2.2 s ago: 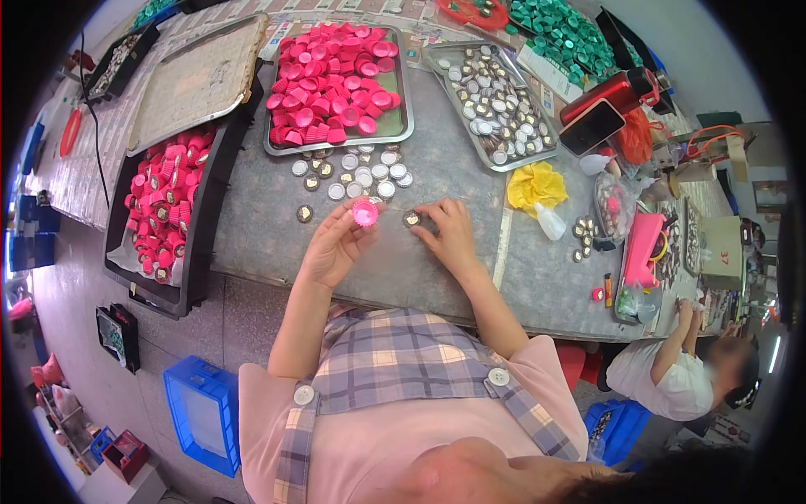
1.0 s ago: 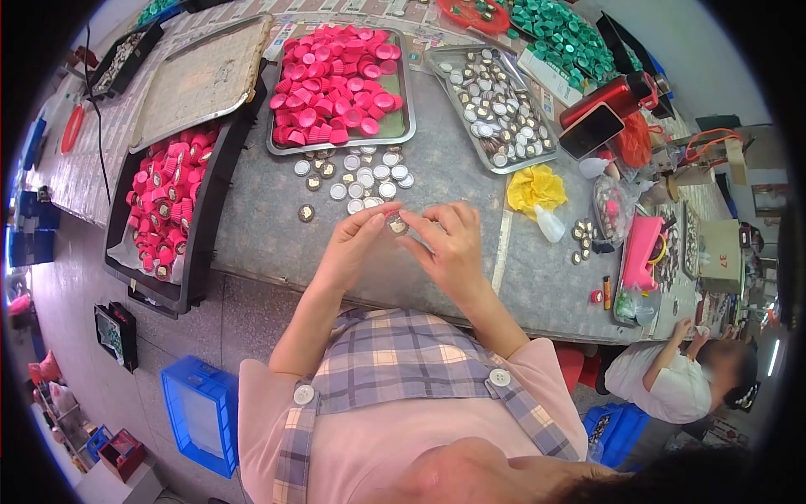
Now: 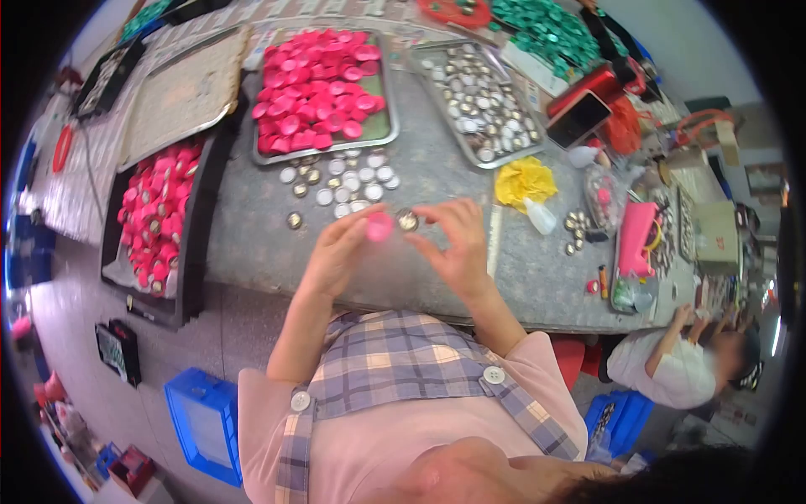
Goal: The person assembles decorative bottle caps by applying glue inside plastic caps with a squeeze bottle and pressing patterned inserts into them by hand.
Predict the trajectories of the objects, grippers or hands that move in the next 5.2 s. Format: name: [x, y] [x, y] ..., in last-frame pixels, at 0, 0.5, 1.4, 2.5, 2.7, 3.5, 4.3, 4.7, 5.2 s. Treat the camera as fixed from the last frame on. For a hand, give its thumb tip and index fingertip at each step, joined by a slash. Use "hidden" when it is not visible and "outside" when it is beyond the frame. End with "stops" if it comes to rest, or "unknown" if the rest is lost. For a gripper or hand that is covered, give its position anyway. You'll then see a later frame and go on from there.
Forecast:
pink plastic cap: [379, 227] [310, 213] [306, 213] [330, 215] [334, 216] [382, 228] [383, 224] [385, 225] [389, 231]
round patterned insert: [407, 220] [582, 219] hidden hidden hidden hidden hidden hidden hidden
round patterned insert: hidden hidden hidden [418, 213] [418, 215] [391, 231] stops
left hand: [362, 215]/[378, 204] [294, 209]/[309, 192] [288, 209]/[304, 192] [312, 209]/[327, 194] [316, 209]/[330, 194] [364, 216]/[379, 208] [371, 220]/[383, 212] [375, 226]/[385, 210] [384, 241]/[396, 212]
right hand: [410, 239]/[418, 215] [579, 216]/[589, 221] [399, 187]/[400, 182] [421, 230]/[426, 205] [423, 226]/[428, 205] [401, 246]/[405, 222] [398, 242]/[405, 219] [399, 241]/[402, 221] [392, 246]/[400, 211]

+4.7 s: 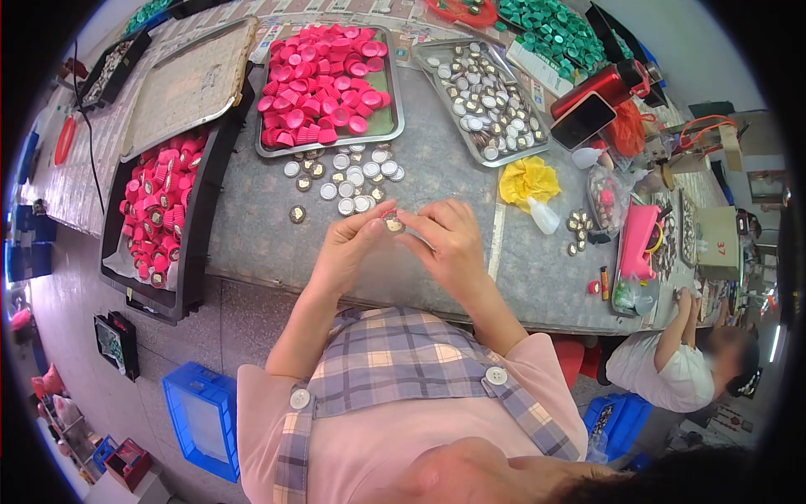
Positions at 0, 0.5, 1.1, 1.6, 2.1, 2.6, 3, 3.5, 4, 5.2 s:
pink plastic cap: [389, 220] [394, 226] [401, 233] [430, 214] [462, 206] [446, 205] [412, 210] [408, 215] [374, 208] hidden
round patterned insert: [394, 223] [394, 227] [400, 235] [429, 213] [460, 207] [445, 206] [412, 209] [408, 213] [373, 209] hidden
left hand: [379, 221]/[390, 206] [388, 236]/[400, 207] [396, 247]/[409, 217] [429, 216]/[432, 193] [462, 212]/[470, 194] [446, 209]/[455, 192] [414, 216]/[420, 190] [405, 227]/[411, 197] [367, 215]/[372, 189] [301, 167]/[293, 164]
right hand: [404, 236]/[407, 216] [397, 241]/[405, 206] [401, 249]/[403, 213] [437, 211]/[426, 199] [468, 209]/[460, 201] [451, 203]/[443, 195] [438, 196]/[418, 193] [427, 205]/[409, 201] [422, 207]/[403, 205] [429, 182]/[432, 172]

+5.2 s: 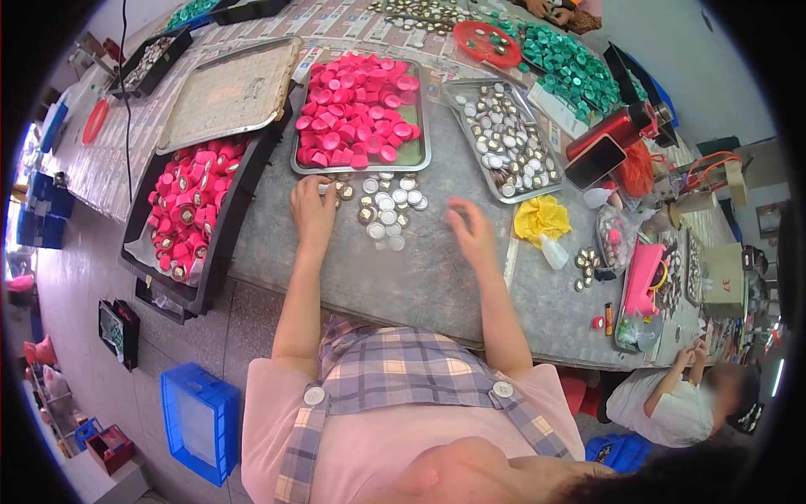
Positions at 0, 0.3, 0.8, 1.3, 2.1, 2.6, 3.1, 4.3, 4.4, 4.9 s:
metal tray of pink caps: [361, 113] [361, 113] [361, 113] [361, 113] [360, 114] [354, 128] [358, 127] [359, 131] stops
bunch of loose round inserts: [380, 203] [378, 199] [385, 214] [410, 225] [429, 213] [445, 212] [449, 196] stops
left hand: [333, 186]/[326, 183] [327, 179]/[324, 176] [387, 179]/[385, 162] [401, 188]/[399, 170] [446, 247]/[442, 194] [452, 243]/[450, 202] [462, 225]/[455, 182] [383, 208]/[385, 196] [379, 213]/[381, 201] [393, 178]/[402, 160]
right hand: [451, 213]/[454, 204] [411, 170]/[417, 163] [387, 179]/[389, 167] [429, 174]/[422, 172] [423, 151]/[430, 133] [409, 177]/[421, 159] [453, 189]/[461, 170] [487, 206]/[492, 199] [486, 212]/[487, 205] [538, 235]/[544, 227]

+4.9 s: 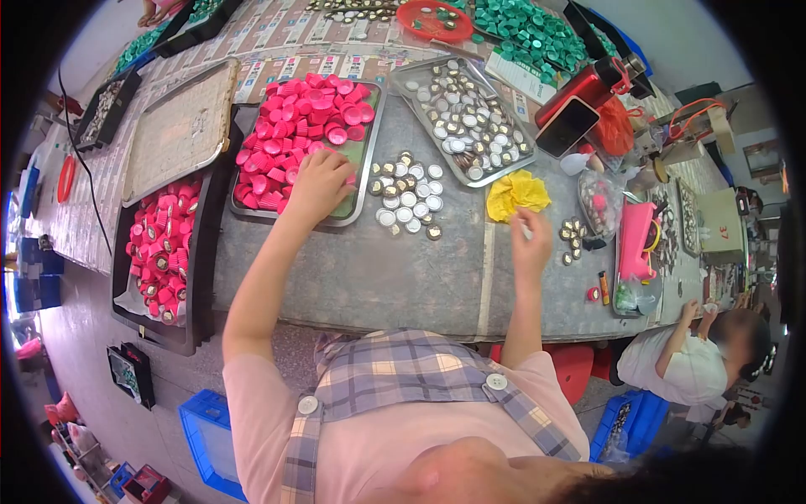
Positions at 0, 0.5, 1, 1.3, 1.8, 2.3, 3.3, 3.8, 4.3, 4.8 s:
bunch of loose round inserts: [408, 195] [408, 181] stops
pink plastic cap: hidden [340, 168] [345, 212] [407, 236] [399, 241] [391, 239] [382, 253] [383, 254] [385, 252] [331, 224]
glue squeeze bottle: [535, 231] [535, 231] [535, 231] [535, 231] [535, 231] [531, 234] [473, 234] [436, 253] [440, 254] [537, 236]
left hand: [349, 187]/[354, 165] [346, 180]/[344, 154] [336, 213]/[343, 198] [394, 232]/[403, 218] [381, 229]/[405, 223] [372, 229]/[391, 226] [362, 229]/[397, 237] [357, 229]/[393, 242] [373, 236]/[392, 242] [316, 230]/[317, 198]
right hand: [512, 218]/[518, 208] [375, 221]/[382, 183] [406, 203]/[415, 173] [405, 252]/[404, 223] [489, 217]/[498, 202] [522, 234]/[538, 232] [474, 244]/[485, 217] [413, 266]/[444, 237] [416, 264]/[444, 240] [533, 233]/[544, 230]

